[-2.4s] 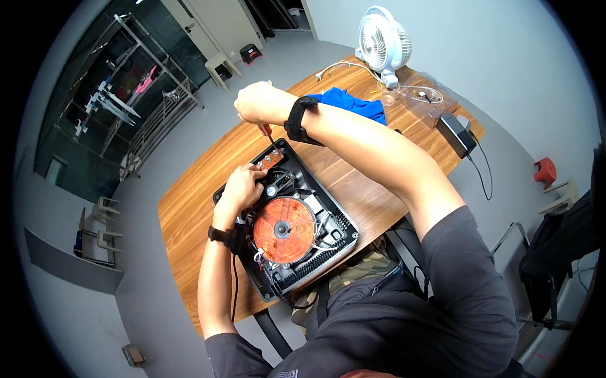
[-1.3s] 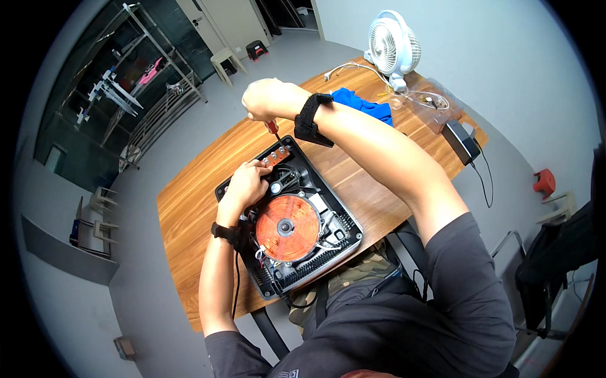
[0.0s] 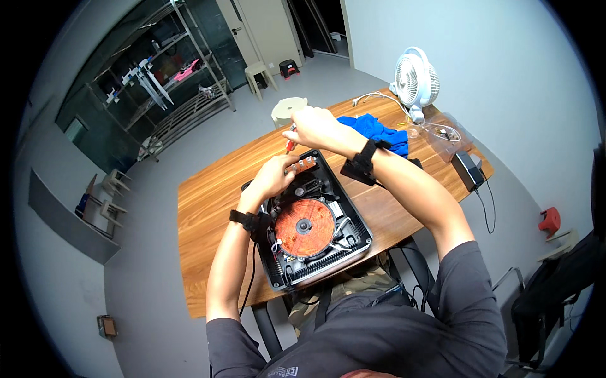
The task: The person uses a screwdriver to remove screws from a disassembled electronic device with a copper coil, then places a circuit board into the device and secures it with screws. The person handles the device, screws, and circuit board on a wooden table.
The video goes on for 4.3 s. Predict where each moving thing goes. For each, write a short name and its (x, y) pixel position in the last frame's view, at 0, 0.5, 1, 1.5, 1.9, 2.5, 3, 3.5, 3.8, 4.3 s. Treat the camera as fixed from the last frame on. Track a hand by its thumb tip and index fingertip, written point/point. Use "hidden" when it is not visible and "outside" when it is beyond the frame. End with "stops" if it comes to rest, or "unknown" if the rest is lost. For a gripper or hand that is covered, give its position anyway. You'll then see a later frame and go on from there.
red-handled screwdriver: (292, 142) (334, 151) (372, 174) (369, 174) (367, 173) (367, 173) (367, 173) (367, 173) hidden hidden
black induction cooker base with copper coil: (306, 220) (306, 220) (306, 220) (306, 220) (306, 220) (305, 215) (305, 216) (304, 215) (312, 207) (362, 182)
left hand: (293, 172)/(298, 160) (316, 172)/(322, 157) (264, 201)/(262, 194) (248, 217)/(246, 217) (268, 237)/(261, 244) (269, 239)/(263, 240) (266, 238)/(259, 241) (267, 237)/(260, 240) (277, 233)/(269, 236) (331, 215)/(321, 217)
right hand: (287, 135)/(303, 129) (333, 161)/(340, 155) (368, 181)/(376, 175) (366, 181)/(381, 173) (348, 191)/(361, 190) (349, 192)/(359, 198) (347, 192)/(358, 198) (349, 195)/(355, 198) (360, 179)/(365, 184) (408, 152)/(416, 159)

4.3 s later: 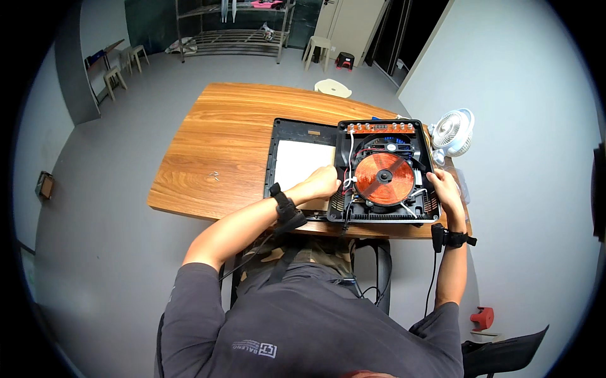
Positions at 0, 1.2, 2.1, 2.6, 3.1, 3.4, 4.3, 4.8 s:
black induction cooker base with copper coil: (383, 172) (395, 162) (390, 157) (394, 165) (388, 172) (386, 176) stops
left hand: (341, 184)/(329, 181) (357, 188)/(350, 189) (356, 196)/(348, 189) (354, 178)/(353, 176) (353, 172)/(353, 169) (353, 176)/(353, 174) stops
right hand: (427, 174)/(429, 182) (430, 144)/(438, 150) (413, 133)/(422, 141) (434, 152)/(440, 161) (429, 176)/(434, 182) (425, 185)/(432, 192) stops

